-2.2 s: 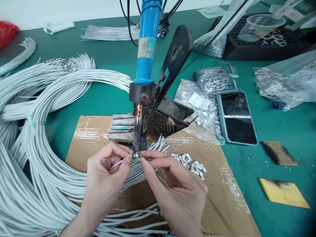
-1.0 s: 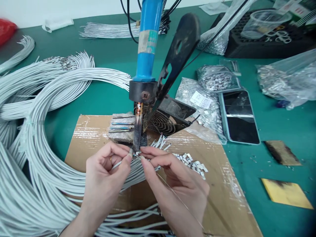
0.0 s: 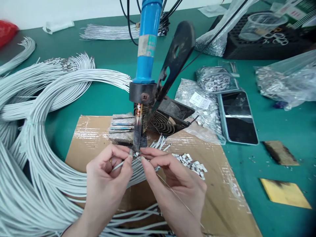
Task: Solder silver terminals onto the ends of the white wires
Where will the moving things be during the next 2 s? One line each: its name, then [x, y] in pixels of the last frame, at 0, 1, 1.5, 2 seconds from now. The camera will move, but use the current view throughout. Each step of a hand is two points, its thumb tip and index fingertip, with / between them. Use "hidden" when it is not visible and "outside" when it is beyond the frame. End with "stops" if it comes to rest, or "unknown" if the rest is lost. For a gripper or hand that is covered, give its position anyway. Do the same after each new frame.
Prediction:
white wire with silver terminal: [119, 165] [149, 208] hidden hidden
thin solder wire: [173, 192] outside hidden hidden
yellow sponge with burnt edge: [285, 194] [285, 194] [285, 199] [207, 195]
left hand: [132, 157]/[131, 161] [131, 222]/[142, 226] unknown
right hand: [144, 159]/[146, 171] outside/[276, 182] [300, 178]/[309, 174] [203, 169]/[203, 164]

